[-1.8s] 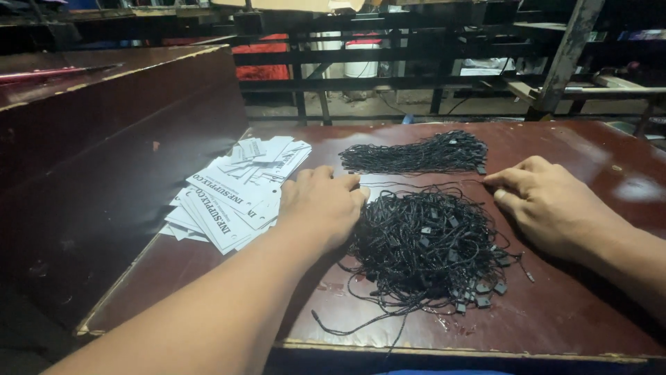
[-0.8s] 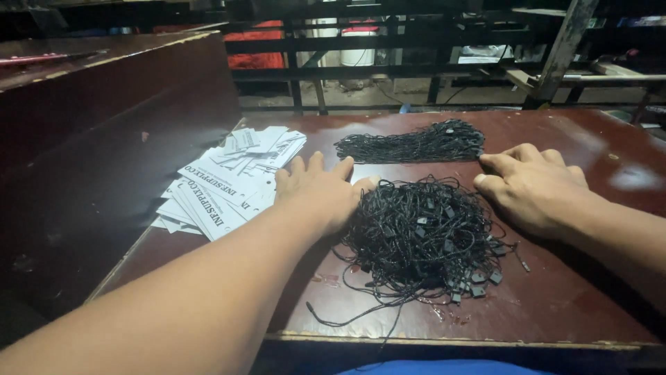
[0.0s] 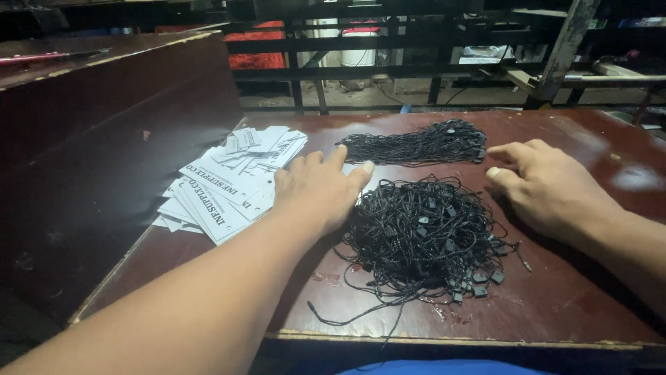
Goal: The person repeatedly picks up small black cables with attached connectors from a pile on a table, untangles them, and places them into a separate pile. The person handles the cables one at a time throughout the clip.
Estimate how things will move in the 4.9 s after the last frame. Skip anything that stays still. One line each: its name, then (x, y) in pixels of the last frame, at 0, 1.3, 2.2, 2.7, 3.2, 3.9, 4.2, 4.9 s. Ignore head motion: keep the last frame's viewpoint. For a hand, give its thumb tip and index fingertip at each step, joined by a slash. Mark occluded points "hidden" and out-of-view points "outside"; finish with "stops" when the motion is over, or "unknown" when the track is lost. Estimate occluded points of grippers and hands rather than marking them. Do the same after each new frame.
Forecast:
left hand: (367, 161)/(343, 153) (385, 172)/(371, 188) (407, 198)/(415, 185) (404, 199)/(420, 191) (410, 192)/(416, 198) (414, 191)/(417, 199) (412, 193)/(416, 201) (389, 196)/(419, 192)
right hand: (490, 168)/(489, 155) (485, 178)/(476, 161) (428, 209)/(420, 199) (489, 163)/(483, 163) (445, 198)/(454, 203) (467, 180)/(459, 171) (486, 167)/(477, 158) (488, 161)/(493, 164)

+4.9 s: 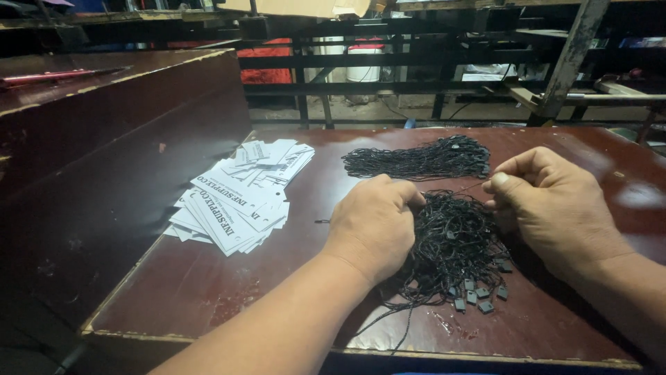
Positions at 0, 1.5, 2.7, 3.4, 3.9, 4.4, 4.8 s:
black cord with connector: (456, 190) (482, 182) (425, 181) (426, 187) (424, 187) (424, 180) (420, 177)
left hand: (394, 211)/(422, 207) (436, 156)/(436, 168) (351, 169)/(357, 182) (345, 179)/(350, 189) (375, 175)/(359, 189) (381, 170)/(354, 179) (384, 172)/(350, 170)
right hand: (490, 178)/(495, 182) (526, 159)/(523, 158) (498, 174)/(492, 175) (512, 196)/(495, 181) (502, 194)/(485, 187) (483, 189)/(486, 180) (477, 186)/(479, 176)

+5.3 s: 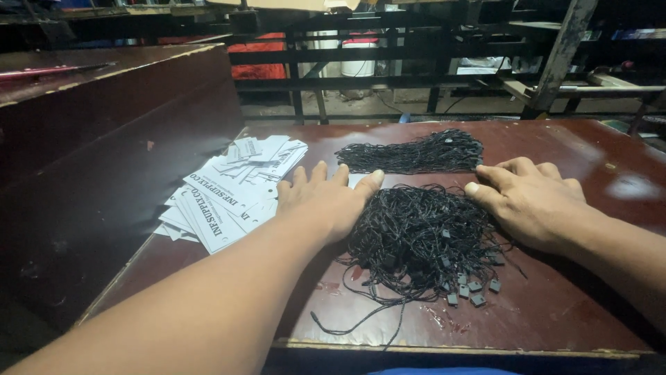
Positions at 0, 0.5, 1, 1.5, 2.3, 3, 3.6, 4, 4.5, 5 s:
tangled pile of black cords: (419, 243) (419, 243) (419, 243) (421, 242) (427, 243) (424, 235) (424, 235) (424, 231) (434, 239) (430, 251)
left hand: (379, 168)/(344, 165) (378, 168)/(343, 162) (346, 147)/(337, 149) (414, 229)/(385, 210) (436, 270)/(399, 211) (410, 219)/(363, 219) (419, 217)/(424, 209) (360, 196)/(380, 186) (451, 248)/(420, 225) (491, 251)/(454, 162)
right hand: (470, 183)/(476, 168) (470, 182)/(477, 166) (504, 179)/(504, 162) (463, 228)/(464, 224) (456, 252)/(487, 242) (482, 203)/(475, 203) (429, 235)/(435, 223) (460, 203)/(455, 198) (469, 203)/(456, 191) (475, 194)/(463, 178)

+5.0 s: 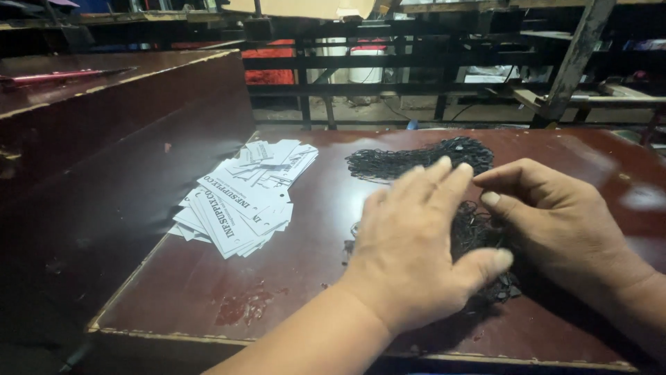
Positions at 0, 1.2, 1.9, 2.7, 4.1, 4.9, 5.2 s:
tangled pile of black cords: (442, 255) (450, 271) (451, 272) (432, 264) (443, 268) stops
black cord with connector: hidden hidden hidden (468, 183) (457, 183) (427, 185) (422, 183)
left hand: (503, 258)/(465, 169) (463, 259)/(430, 259) (463, 254)/(429, 259) (431, 205)/(421, 198) (387, 177)/(393, 189) (360, 160)/(376, 176) (354, 160)/(357, 181)
right hand: (485, 201)/(474, 185) (477, 204)/(459, 210) (448, 215)/(441, 212) (519, 163)/(516, 172) (532, 156)/(523, 166) (510, 164)/(500, 176) (488, 177)/(489, 186)

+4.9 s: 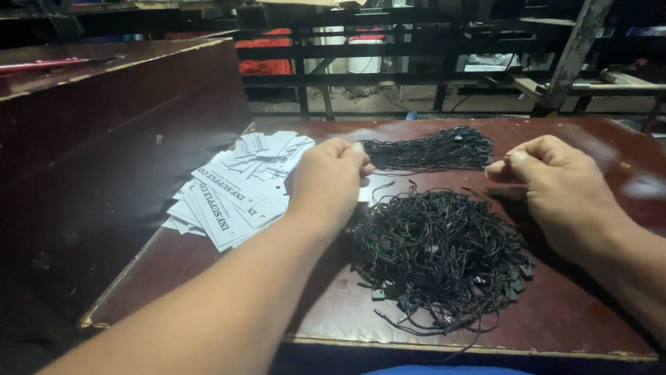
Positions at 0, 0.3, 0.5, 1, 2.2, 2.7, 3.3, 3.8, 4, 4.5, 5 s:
left hand: (358, 149)/(374, 165) (352, 149)/(355, 170) (355, 165)/(357, 175) (415, 179)/(399, 185) (387, 183)/(354, 179) (389, 173)/(358, 170) (371, 143)/(359, 143) (419, 212)/(397, 213) (414, 202)/(394, 209) stops
right hand: (513, 152)/(503, 164) (490, 165)/(491, 175) (476, 172)/(476, 182) (489, 173)/(484, 178) (486, 177)/(482, 175) (478, 174)/(481, 167) (527, 154)/(514, 148) (487, 219)/(486, 222) (497, 210)/(499, 215) (492, 221)/(502, 224) (488, 228)/(508, 237)

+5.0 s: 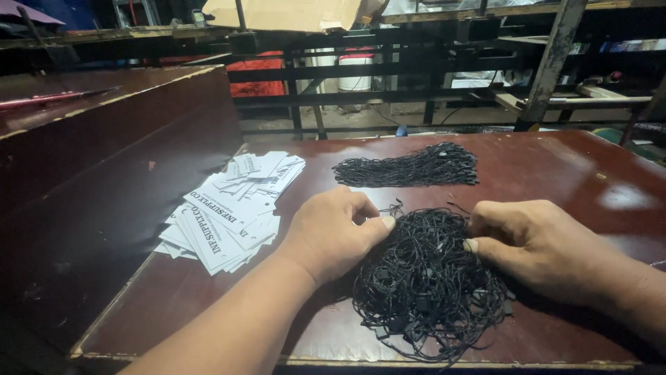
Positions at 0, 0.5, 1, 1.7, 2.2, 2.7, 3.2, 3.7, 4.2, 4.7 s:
right hand: (468, 244)/(487, 251) (480, 254)/(484, 256) (479, 246)/(479, 249) (482, 227)/(489, 238) (493, 231)/(487, 232) (489, 231)/(471, 227) (504, 222)/(488, 217) (501, 221)/(492, 219) (499, 219)/(492, 204) (500, 219)/(483, 209)

